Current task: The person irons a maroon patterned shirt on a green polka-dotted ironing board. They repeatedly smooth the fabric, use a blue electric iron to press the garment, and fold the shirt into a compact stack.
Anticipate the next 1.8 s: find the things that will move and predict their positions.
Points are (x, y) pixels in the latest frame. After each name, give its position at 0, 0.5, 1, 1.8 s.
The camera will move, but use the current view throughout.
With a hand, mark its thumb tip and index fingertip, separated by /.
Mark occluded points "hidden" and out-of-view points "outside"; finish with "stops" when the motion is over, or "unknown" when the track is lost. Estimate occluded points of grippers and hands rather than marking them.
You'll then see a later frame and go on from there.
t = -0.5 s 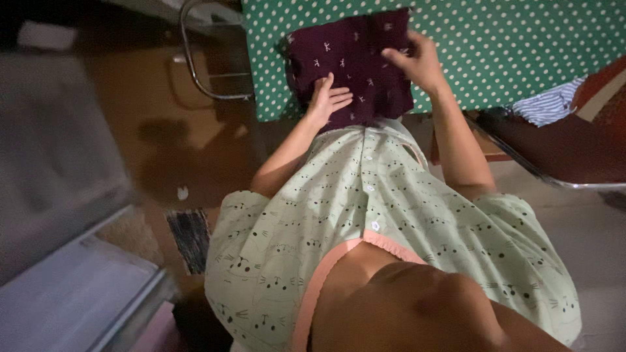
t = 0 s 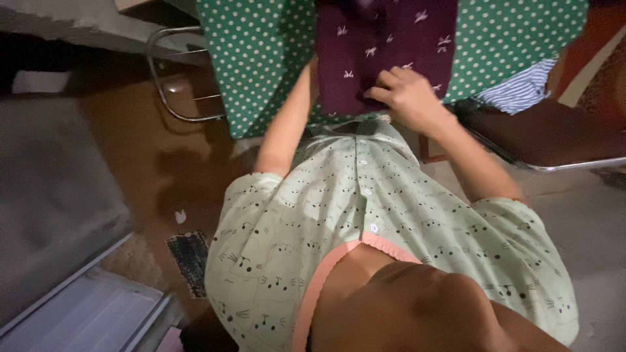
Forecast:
maroon patterned shirt: (384, 49) (340, 48) (347, 59) outside
left hand: (327, 37)/(343, 42) (304, 72)/(301, 86) (312, 66)/(312, 65) outside
right hand: (387, 105)/(371, 93) (382, 62)/(397, 50) (385, 63)/(387, 55) outside

